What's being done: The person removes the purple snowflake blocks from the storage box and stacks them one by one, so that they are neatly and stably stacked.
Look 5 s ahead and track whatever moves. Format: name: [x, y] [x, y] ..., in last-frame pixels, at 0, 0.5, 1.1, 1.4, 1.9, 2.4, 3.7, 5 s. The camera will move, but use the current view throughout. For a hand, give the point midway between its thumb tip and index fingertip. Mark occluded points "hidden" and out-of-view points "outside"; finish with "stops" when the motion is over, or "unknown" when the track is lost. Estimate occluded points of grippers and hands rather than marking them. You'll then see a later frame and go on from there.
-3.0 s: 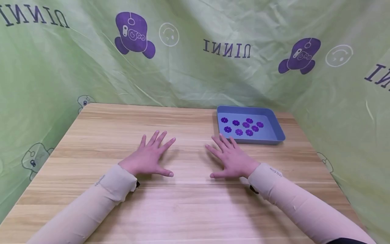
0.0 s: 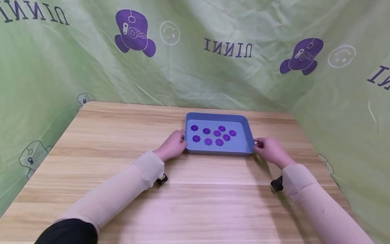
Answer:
blue rectangular storage tray: [219, 134] [201, 141] [193, 144] [190, 145] [190, 145] [187, 149] stops
purple snowflake block: [232, 133] [217, 139] [209, 142] [207, 142] [207, 142] [205, 146] stops
purple snowflake block: [227, 138] [211, 144] [203, 147] [200, 148] [199, 148] [197, 152] stops
purple snowflake block: [222, 129] [206, 135] [199, 137] [195, 138] [196, 138] [193, 141] stops
left hand: [185, 135] [166, 144] [163, 146] [160, 148] [159, 148] [157, 152] stops
right hand: [255, 145] [239, 152] [230, 158] [228, 160] [228, 156] [227, 159] [205, 146] [206, 148]

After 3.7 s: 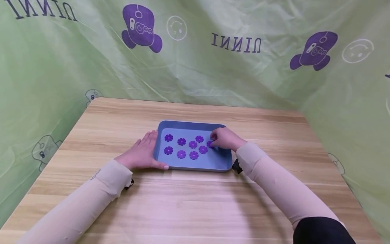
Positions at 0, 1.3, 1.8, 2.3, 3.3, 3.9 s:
purple snowflake block: [211, 144] [212, 143] [212, 145] [224, 135] [242, 141] [244, 141]
right hand: [210, 144] [212, 146] [213, 144] [226, 134] [246, 140] [247, 141]

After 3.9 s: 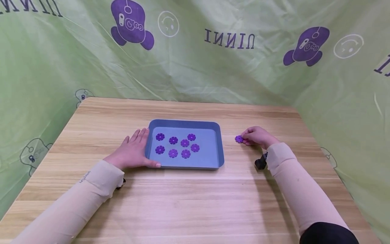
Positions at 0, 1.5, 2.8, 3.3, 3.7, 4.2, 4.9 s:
purple snowflake block: [195, 148] [195, 148] [195, 148] [196, 148] [196, 147] [196, 147] [202, 141]
right hand: [242, 138] [231, 129] [199, 140] [196, 146] [196, 149] [197, 148] [204, 139]

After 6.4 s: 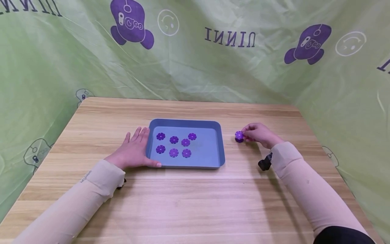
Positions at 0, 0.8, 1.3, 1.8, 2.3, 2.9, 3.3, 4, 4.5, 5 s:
right hand: [243, 134] [244, 136] [244, 136] [243, 136] [243, 136] [243, 136] [242, 131] [217, 124] [202, 125] [196, 129]

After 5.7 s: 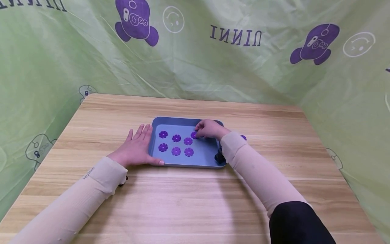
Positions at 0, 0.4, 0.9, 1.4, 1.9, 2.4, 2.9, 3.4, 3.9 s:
purple snowflake block: [195, 136] [195, 135] [197, 134] [197, 130] [205, 127] [211, 125] [220, 123] [230, 125] [237, 127]
right hand: [195, 134] [196, 137] [200, 133] [201, 130] [208, 127] [213, 124] [225, 122] [233, 124] [240, 126]

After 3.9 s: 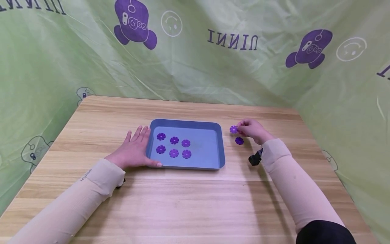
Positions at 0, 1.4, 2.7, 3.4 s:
purple snowflake block: [234, 129] [240, 139] stops
right hand: [237, 128] [245, 138] [243, 139] [237, 140]

